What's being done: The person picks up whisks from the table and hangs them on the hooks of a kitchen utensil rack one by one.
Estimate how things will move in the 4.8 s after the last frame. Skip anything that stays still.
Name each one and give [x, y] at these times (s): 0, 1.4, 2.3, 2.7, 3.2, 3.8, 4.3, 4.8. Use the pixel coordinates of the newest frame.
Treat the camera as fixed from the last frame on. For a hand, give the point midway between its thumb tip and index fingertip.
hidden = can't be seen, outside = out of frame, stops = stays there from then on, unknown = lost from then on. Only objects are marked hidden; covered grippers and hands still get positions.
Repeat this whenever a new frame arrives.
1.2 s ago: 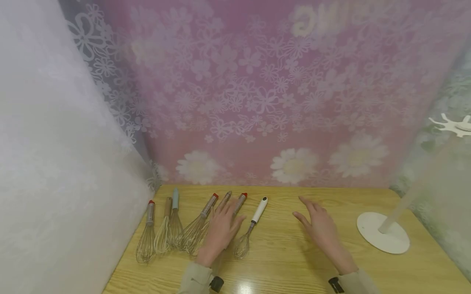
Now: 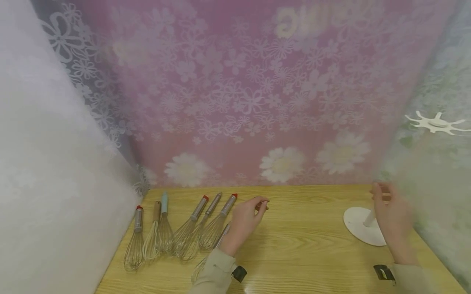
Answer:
white utensil rack with hooks: [396, 179] [397, 180] [396, 180] [389, 178] [377, 180] [367, 181] [360, 182] [359, 183]
left hand: [274, 202] [328, 196] [346, 201] [349, 201] [358, 199] [358, 199] [354, 201] [354, 203]
right hand: [378, 184] [406, 170] [408, 169] [400, 169] [388, 171] [374, 175] [365, 178] [363, 178]

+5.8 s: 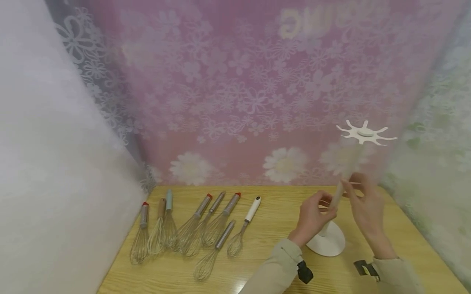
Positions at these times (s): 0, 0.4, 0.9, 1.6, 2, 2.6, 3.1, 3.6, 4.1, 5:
white utensil rack with hooks: [343, 182] [332, 181] [324, 180] [307, 178] [296, 177] [285, 178] [276, 178] [272, 179] stops
left hand: [339, 203] [330, 202] [322, 201] [306, 198] [297, 197] [287, 198] [279, 199] [274, 199] stops
right hand: [348, 178] [336, 177] [327, 176] [310, 175] [300, 174] [288, 175] [279, 176] [274, 176] stops

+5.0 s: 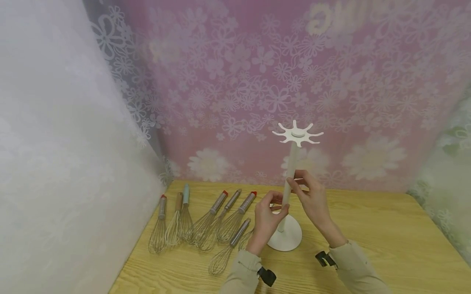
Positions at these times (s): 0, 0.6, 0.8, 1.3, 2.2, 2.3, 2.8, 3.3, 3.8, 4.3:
left hand: [291, 200] [291, 200] [292, 201] [292, 201] [291, 202] [292, 202] [291, 202] [291, 202] [286, 199] [276, 193]
right hand: [293, 178] [309, 162] [322, 152] [315, 132] [299, 138] stops

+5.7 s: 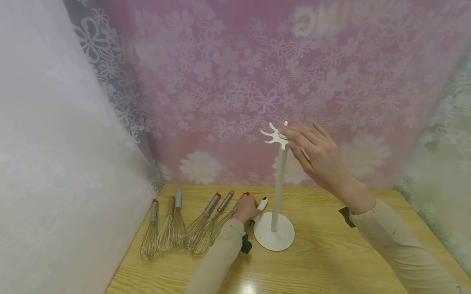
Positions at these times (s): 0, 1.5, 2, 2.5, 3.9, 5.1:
white-handled whisk: [255, 218] [252, 214] [253, 211] [255, 203] [254, 187] [254, 170]
left hand: [266, 209] [264, 196] [264, 190] [266, 183] [263, 172] [260, 152]

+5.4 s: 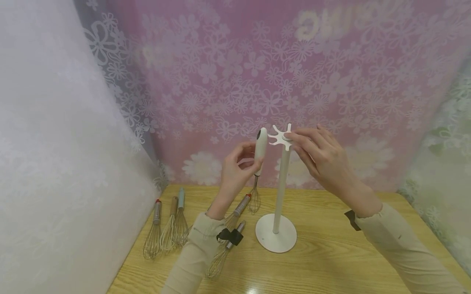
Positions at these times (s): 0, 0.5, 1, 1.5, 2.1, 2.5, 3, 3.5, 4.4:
white-handled whisk: [258, 171] [260, 170] [265, 171] [269, 170] [267, 170] [267, 171] [268, 169] [270, 166] [270, 166]
left hand: [264, 153] [269, 154] [273, 155] [275, 155] [274, 155] [274, 155] [272, 154] [265, 157] [253, 181]

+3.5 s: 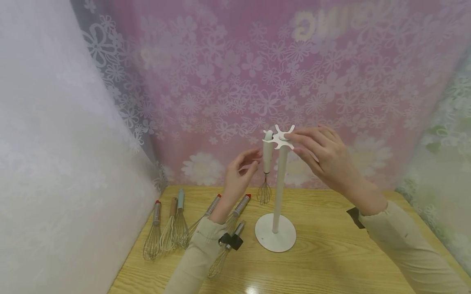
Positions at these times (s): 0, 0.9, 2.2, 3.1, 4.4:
small all-steel whisk: [226, 251] [226, 251] [230, 244] [236, 241] [236, 227]
left hand: [263, 157] [252, 181] [247, 220] [245, 234] [250, 214]

